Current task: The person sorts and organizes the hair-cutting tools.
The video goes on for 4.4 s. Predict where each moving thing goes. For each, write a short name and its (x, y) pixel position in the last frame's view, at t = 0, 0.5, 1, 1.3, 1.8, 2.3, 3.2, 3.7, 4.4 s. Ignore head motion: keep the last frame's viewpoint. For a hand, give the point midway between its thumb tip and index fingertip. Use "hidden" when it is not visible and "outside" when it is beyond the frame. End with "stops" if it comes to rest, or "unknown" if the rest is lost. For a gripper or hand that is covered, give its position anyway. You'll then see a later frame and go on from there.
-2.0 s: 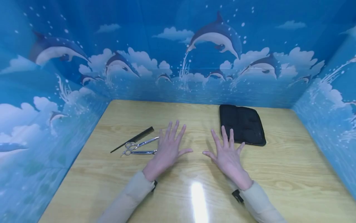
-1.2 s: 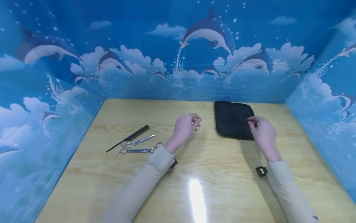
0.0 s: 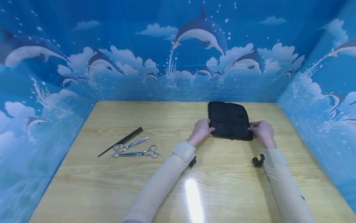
black zippered tool case: (230, 121) (227, 122) (224, 124) (222, 125) (218, 126) (212, 128) (206, 130) (202, 131) (198, 133)
left hand: (211, 124) (209, 125) (206, 128) (205, 129) (200, 130) (194, 132) (187, 134) (182, 135) (178, 139)
right hand: (249, 126) (247, 127) (244, 128) (242, 128) (238, 130) (233, 131) (226, 133) (222, 136) (219, 138)

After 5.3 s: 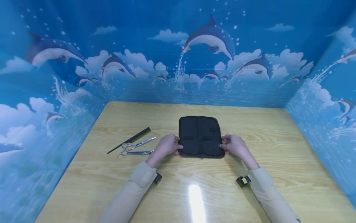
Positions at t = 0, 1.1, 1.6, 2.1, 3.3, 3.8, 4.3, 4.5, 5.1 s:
black zippered tool case: (200, 137) (197, 140) (195, 142) stops
black tail comb: (132, 140) (132, 140) (132, 140) (132, 140) (133, 138) (134, 138) (135, 136) (135, 135) (143, 121)
left hand: (181, 143) (177, 146) (174, 148) (174, 150) (135, 136) (135, 137) (137, 135) (137, 134) (145, 120)
right hand: (221, 143) (218, 146) (216, 148) (215, 149) (215, 147) (215, 148) (215, 147) (215, 147) (217, 139)

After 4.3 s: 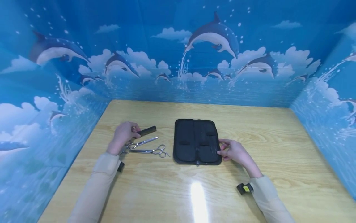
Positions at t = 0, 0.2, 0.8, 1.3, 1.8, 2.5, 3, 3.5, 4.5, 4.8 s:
black tail comb: (137, 134) (138, 134) (145, 120) (175, 129) (188, 139) (190, 151) (189, 144) (198, 115) (189, 120) (188, 123)
left hand: (139, 134) (140, 133) (148, 119) (176, 126) (189, 138) (191, 148) (187, 138) (173, 132) (175, 140) (175, 140)
right hand: (218, 147) (218, 147) (220, 138) (202, 132) (197, 130) (193, 139) (193, 130) (204, 104) (194, 109) (192, 110)

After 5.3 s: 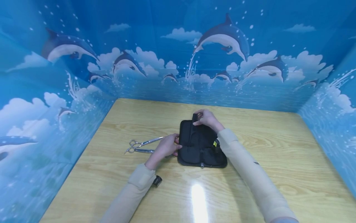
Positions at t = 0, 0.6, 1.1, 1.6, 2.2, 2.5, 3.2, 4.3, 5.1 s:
black tail comb: (192, 130) (191, 136) (191, 138) stops
left hand: (180, 141) (180, 141) (180, 141) (180, 140) (180, 141) (180, 141) (180, 141) (180, 141) (151, 138)
right hand: (193, 118) (191, 123) (191, 125) (190, 126) (192, 121) (194, 121) (193, 121) (191, 124) (227, 133)

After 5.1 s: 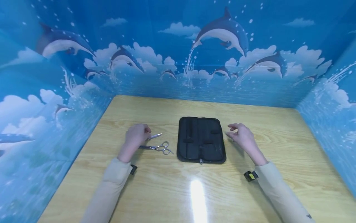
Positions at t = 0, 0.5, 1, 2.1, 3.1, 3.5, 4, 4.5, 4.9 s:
silver hair-cutting scissors: (147, 139) (145, 140) (146, 139) (152, 122) (192, 125) (197, 129) (204, 128) (224, 109) (225, 113)
left hand: (150, 135) (146, 140) (146, 140) (153, 122) (193, 123) (197, 126) (201, 130) (192, 135) (189, 145)
right hand: (226, 129) (223, 143) (223, 144) (224, 139) (205, 135) (212, 132) (219, 124) (235, 100) (229, 99)

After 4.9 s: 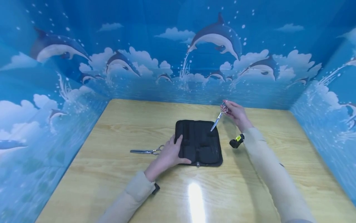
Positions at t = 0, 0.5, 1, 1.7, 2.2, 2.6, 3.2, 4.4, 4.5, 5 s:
silver hair-cutting scissors: (220, 116) (214, 120) (212, 125) (212, 131) (212, 135) (212, 138) stops
right hand: (224, 101) (213, 107) (209, 111) (210, 115) (208, 118) (208, 122) (207, 125) (215, 127) (215, 126) (219, 133)

